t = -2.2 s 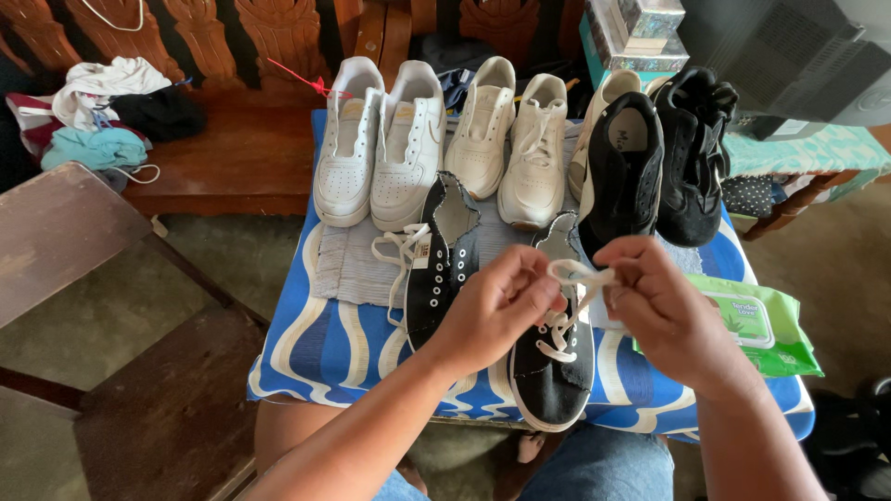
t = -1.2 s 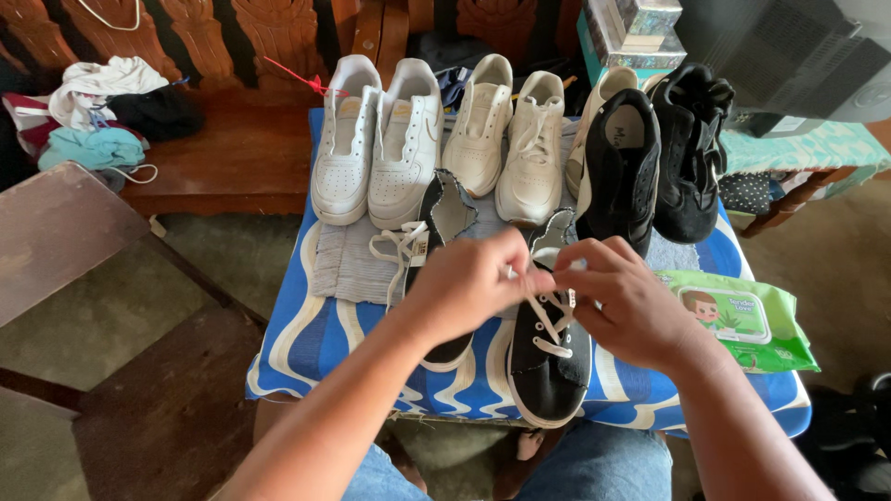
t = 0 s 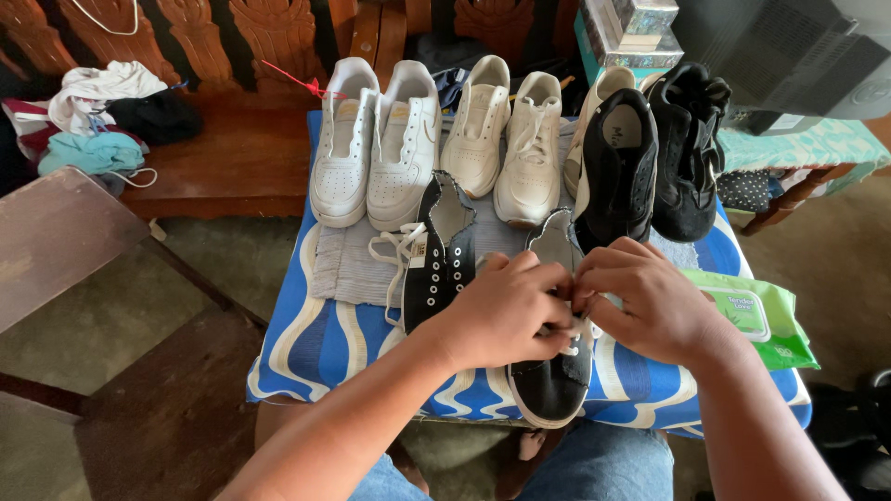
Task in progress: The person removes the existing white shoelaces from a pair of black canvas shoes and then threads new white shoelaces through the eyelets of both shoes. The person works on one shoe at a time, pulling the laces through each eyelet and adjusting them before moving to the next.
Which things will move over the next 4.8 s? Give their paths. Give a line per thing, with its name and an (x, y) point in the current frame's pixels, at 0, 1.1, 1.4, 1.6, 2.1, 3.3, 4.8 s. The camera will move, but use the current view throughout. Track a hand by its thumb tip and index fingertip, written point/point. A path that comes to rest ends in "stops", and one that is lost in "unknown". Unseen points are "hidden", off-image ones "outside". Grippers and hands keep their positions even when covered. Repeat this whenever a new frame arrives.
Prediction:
white shoelace: (572, 328) (541, 304) (550, 298) (549, 298) (554, 302) (560, 299) (579, 301)
left hand: (563, 344)/(559, 332) (531, 293)/(535, 292) (538, 351)/(535, 349) (547, 359)/(543, 345) (545, 327)/(538, 315) (554, 357)/(557, 298) (565, 347)/(552, 331)
right hand: (591, 305)/(583, 305) (564, 348)/(561, 334) (567, 331)/(578, 309) (569, 307)/(570, 293) (559, 345)/(571, 331) (573, 288)/(560, 291) (583, 279)/(568, 273)

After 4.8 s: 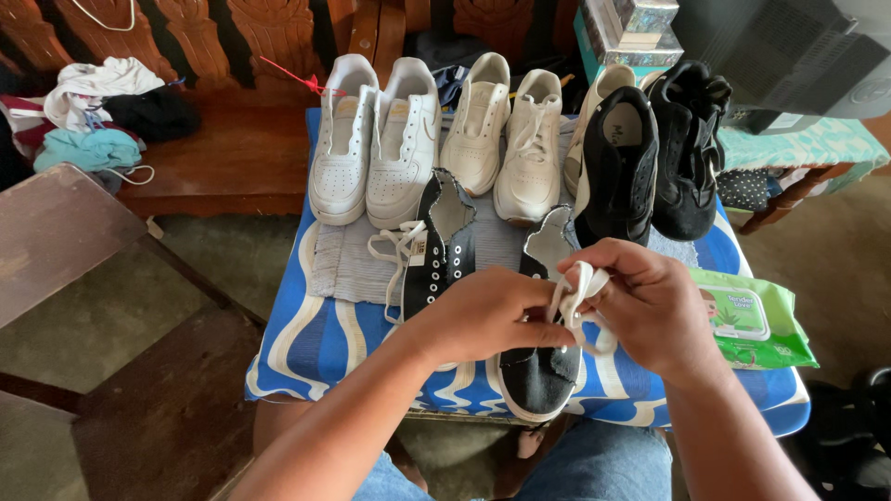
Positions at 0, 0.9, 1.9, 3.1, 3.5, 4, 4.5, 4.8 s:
black canvas shoe: (542, 355) (537, 346) (545, 348) (539, 331) (527, 332) stops
white shoelace: (578, 296) (529, 318) (528, 341) (491, 343) (467, 313) (386, 202) (331, 231) (377, 273)
left hand: (564, 343)/(551, 327) (541, 289)/(545, 241) (525, 333)/(532, 320) (477, 388)/(487, 327) (480, 315)/(484, 300) (401, 214)/(393, 168) (350, 230)/(336, 214) (381, 313)/(394, 251)
right hand: (582, 275)/(567, 269) (559, 307)/(557, 308) (560, 278)/(543, 231) (544, 300)/(529, 286) (509, 297)/(491, 279) (417, 175)/(413, 161) (374, 212)/(335, 199) (424, 221)/(411, 207)

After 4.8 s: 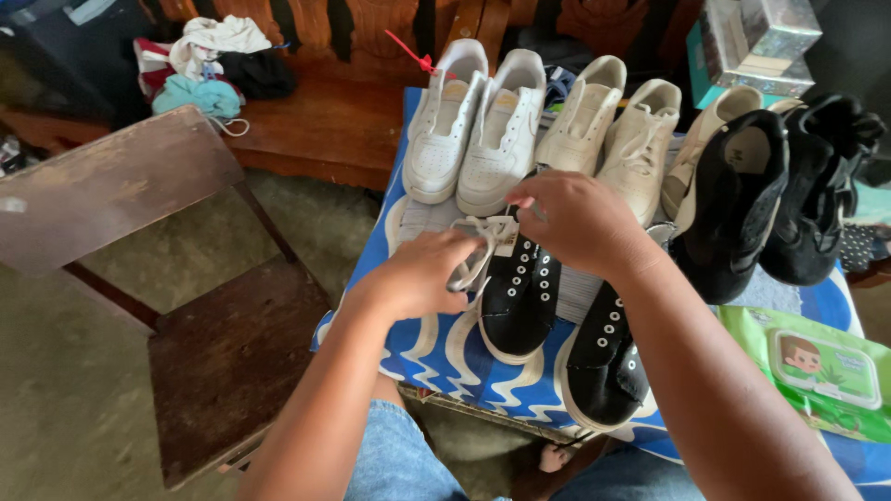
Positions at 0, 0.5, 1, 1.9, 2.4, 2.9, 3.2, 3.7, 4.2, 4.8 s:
black canvas shoe: (608, 341) (608, 341) (608, 341) (608, 341) (608, 341) (608, 341) (608, 341) (608, 341) (630, 340) (701, 309)
black canvas shoe: (522, 278) (527, 271) (525, 272) (546, 277) (550, 278) (536, 285) (522, 293) (532, 288) stops
white shoelace: (471, 259) (468, 281) (466, 267) (435, 214) (471, 261) (463, 271) (458, 242) (422, 262) stops
white shoelace: (476, 234) (474, 244) (472, 254) (445, 238) (471, 268) (463, 271) (459, 242) (428, 259) stops
left hand: (459, 299)/(483, 241) (500, 229)/(506, 213) (476, 256)/(485, 216) (432, 175)/(428, 157) (483, 247)/(480, 239) (471, 290)/(475, 264) (462, 255)/(463, 237) (585, 291)/(602, 260) (635, 317)/(619, 294) (753, 345)/(752, 314)
right hand: (528, 216)/(514, 200) (539, 231)/(535, 214) (530, 247)/(523, 234) (548, 250)/(541, 240) (554, 247)/(547, 239) (535, 250)/(531, 244) (526, 254)/(521, 250) (660, 271)/(636, 258) (668, 304)/(678, 302) (780, 306)/(767, 283)

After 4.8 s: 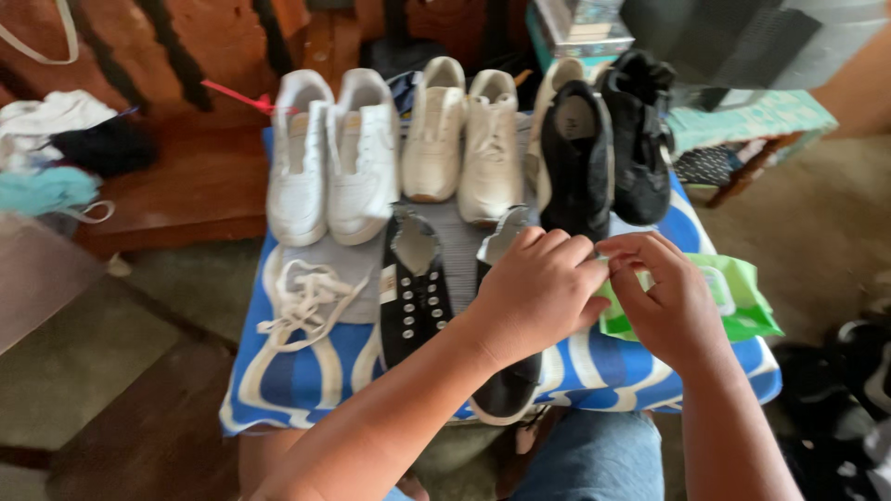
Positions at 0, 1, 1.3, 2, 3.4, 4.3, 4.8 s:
green wet wipes pack: (703, 296) (639, 313) (649, 315) (659, 321) (651, 322) (669, 323) (665, 320)
left hand: (602, 306)/(594, 279) (629, 313)/(627, 294) (638, 324)/(639, 293) (664, 319)/(649, 280) (644, 281)/(641, 277) (679, 303)/(676, 306) (674, 303)/(669, 309)
right hand: (618, 265)/(606, 246) (657, 335)/(664, 285) (668, 330)/(674, 289) (693, 299)/(686, 291) (675, 303)/(672, 296) (720, 302)/(716, 290) (724, 304)/(716, 291)

